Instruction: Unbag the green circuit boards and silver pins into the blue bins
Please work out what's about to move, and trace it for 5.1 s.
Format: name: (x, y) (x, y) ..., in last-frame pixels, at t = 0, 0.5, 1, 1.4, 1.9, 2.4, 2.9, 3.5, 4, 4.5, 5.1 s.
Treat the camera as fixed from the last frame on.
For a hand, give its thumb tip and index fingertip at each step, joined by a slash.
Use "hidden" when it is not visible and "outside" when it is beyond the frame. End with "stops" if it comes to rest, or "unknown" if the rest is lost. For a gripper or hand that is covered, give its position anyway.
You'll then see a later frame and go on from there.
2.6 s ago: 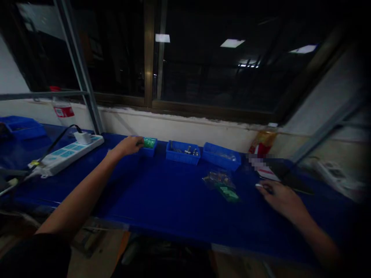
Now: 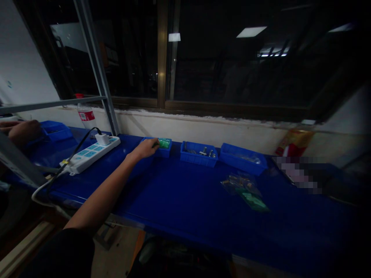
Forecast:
small clear bag of silver pins: hidden hidden hidden (230, 172) (192, 159) (199, 158) (195, 162) (192, 169) stops
left hand: (158, 146)/(159, 146) (160, 148)/(159, 147) (177, 151)/(179, 147) (196, 178)/(200, 175) (192, 158)/(192, 159) (189, 162)/(196, 161) (194, 165)/(193, 167) (190, 172)/(192, 174) (188, 170)/(189, 175) (189, 168)/(187, 172) (189, 162)/(188, 157)

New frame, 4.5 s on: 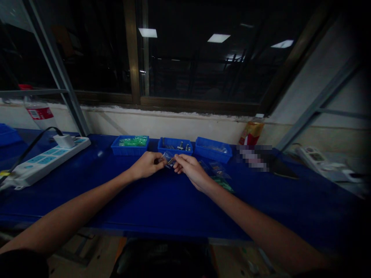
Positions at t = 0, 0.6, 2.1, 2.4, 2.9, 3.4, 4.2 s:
small clear bag of silver pins: (169, 161) (170, 160) (206, 142) (214, 144) (217, 144) hidden hidden
left hand: (166, 161)/(164, 166) (166, 156)/(165, 151) (172, 171)/(175, 168) (173, 175)/(176, 172) (174, 177)/(177, 175) (173, 179)/(176, 177) (176, 177)/(178, 177)
right hand: (174, 155)/(173, 160) (176, 158)/(176, 150) (209, 138)/(207, 136) (220, 142)/(215, 138) (221, 141)/(219, 137) (209, 148)/(205, 146) (189, 161)/(190, 162)

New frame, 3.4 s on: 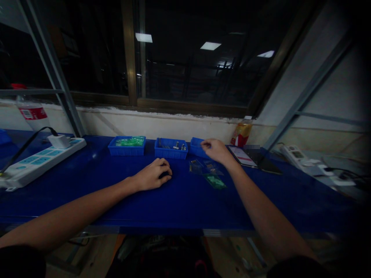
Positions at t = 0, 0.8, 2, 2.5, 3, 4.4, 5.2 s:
small clear bag of silver pins: (195, 165) (189, 162) (168, 153) (169, 154) (168, 154) (167, 156) (168, 158)
left hand: (170, 177)/(173, 176) (172, 175)/(174, 175) (168, 159)/(166, 162) (168, 160)/(167, 163) (169, 161)/(167, 164) (164, 164)/(163, 166) (166, 166)/(166, 168)
right hand: (204, 148)/(199, 146) (185, 160)/(185, 161) (172, 158)/(175, 161) (172, 162)/(170, 162) (172, 158)/(172, 164) (172, 158)/(173, 164) (171, 166)/(168, 167)

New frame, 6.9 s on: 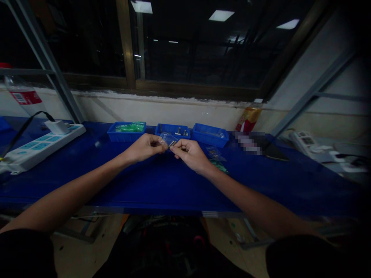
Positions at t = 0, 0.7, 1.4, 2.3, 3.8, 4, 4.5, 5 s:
small clear bag of silver pins: (168, 141) (167, 140) (165, 143) (167, 145) (178, 142) (203, 123) (209, 130) hidden
left hand: (168, 147)/(165, 151) (165, 147)/(162, 150) (165, 133)/(168, 142) (168, 139)/(168, 142) (168, 143)/(167, 149) (170, 155)/(170, 159) (171, 165)/(172, 167) (170, 167)/(173, 168)
right hand: (170, 147)/(175, 152) (173, 142)/(172, 149) (177, 147)/(173, 149) (172, 146)/(171, 143) (180, 137)/(180, 138) (205, 121)/(205, 121) (212, 124)/(209, 125) (190, 163)/(181, 154)

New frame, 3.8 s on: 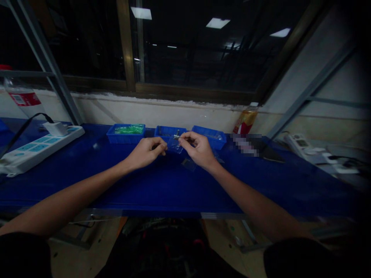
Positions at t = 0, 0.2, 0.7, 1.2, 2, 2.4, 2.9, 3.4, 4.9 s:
small clear bag of silver pins: (177, 144) (201, 125) (207, 132) hidden hidden hidden hidden hidden hidden
small clear bag of silver pins: (189, 164) (189, 164) (189, 164) (189, 164) (177, 151) (174, 153) (174, 152) (171, 152) (170, 153)
left hand: (167, 145)/(166, 151) (168, 157)/(169, 160) (170, 167)/(170, 168) (169, 169)/(172, 169) (169, 170)/(172, 169) (168, 156)/(165, 157) (170, 151)/(169, 154) (166, 148)/(166, 151) (165, 151)/(165, 154)
right hand: (179, 139)/(178, 140) (203, 123)/(203, 124) (210, 127)/(207, 127) (189, 165)/(180, 156) (178, 147)/(177, 149) (175, 147)/(174, 150) (174, 145)/(176, 150) (173, 146)/(173, 150) (172, 147)/(173, 151)

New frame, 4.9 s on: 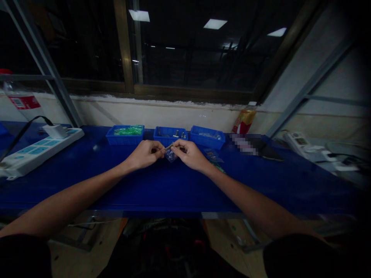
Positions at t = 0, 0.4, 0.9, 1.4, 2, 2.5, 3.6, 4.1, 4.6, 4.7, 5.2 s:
small clear bag of silver pins: (170, 154) (169, 156) (168, 156) (167, 153) (167, 149) (169, 148) (172, 155) (172, 155) (168, 147) (168, 146) (168, 141)
left hand: (164, 151)/(165, 154) (163, 152)/(165, 154) (161, 152)/(164, 153) (164, 151)/(166, 153) (167, 148)/(171, 150) (167, 148)/(169, 149) (168, 151)/(170, 150) (169, 154)/(172, 152) (164, 142)/(164, 147) (165, 140)/(163, 150) (166, 141)/(166, 145)
right hand: (172, 148)/(172, 152) (170, 149)/(169, 152) (170, 154)/(166, 156) (163, 156)/(167, 150) (167, 152)/(170, 149) (173, 148)/(170, 148) (173, 149)/(172, 153) (176, 151)/(177, 154) (174, 148)/(172, 150) (175, 146)/(171, 147) (173, 151)/(167, 147)

